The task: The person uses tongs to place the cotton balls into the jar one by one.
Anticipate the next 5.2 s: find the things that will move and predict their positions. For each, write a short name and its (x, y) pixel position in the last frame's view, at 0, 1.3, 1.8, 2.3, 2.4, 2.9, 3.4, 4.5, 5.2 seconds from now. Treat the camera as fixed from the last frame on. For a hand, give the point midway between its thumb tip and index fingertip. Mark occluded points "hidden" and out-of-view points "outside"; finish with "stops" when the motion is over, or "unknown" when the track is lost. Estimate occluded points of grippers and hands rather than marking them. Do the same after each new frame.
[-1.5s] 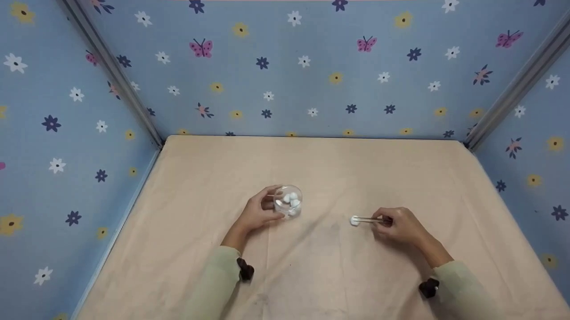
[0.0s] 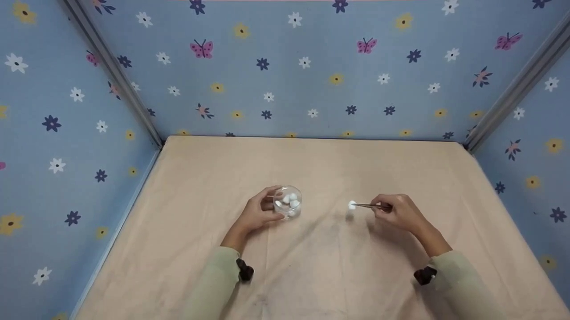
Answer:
metal tweezers: (371, 206) (354, 195) (340, 191) (324, 191) (322, 191) (311, 192) (308, 194) (333, 191) (345, 189)
white cotton ball: (352, 205) (335, 194) (321, 189) (306, 190) (304, 190) (293, 191) hidden hidden hidden
right hand: (366, 204) (349, 193) (336, 189) (320, 190) (318, 189) (307, 190) (305, 193) (329, 190) (341, 187)

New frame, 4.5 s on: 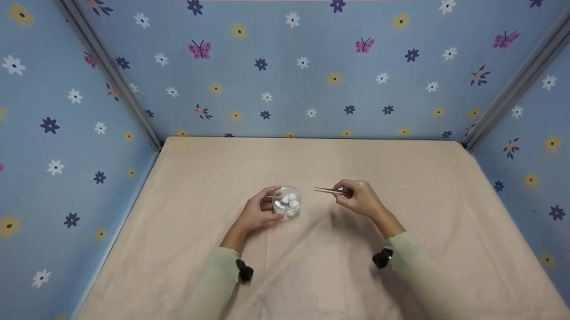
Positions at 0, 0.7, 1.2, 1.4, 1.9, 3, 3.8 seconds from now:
metal tweezers: (332, 191) (344, 188) (350, 187) (353, 187) (359, 189) (356, 203) (356, 207)
right hand: (328, 189) (340, 187) (345, 186) (347, 186) (351, 184) (348, 195) (348, 200)

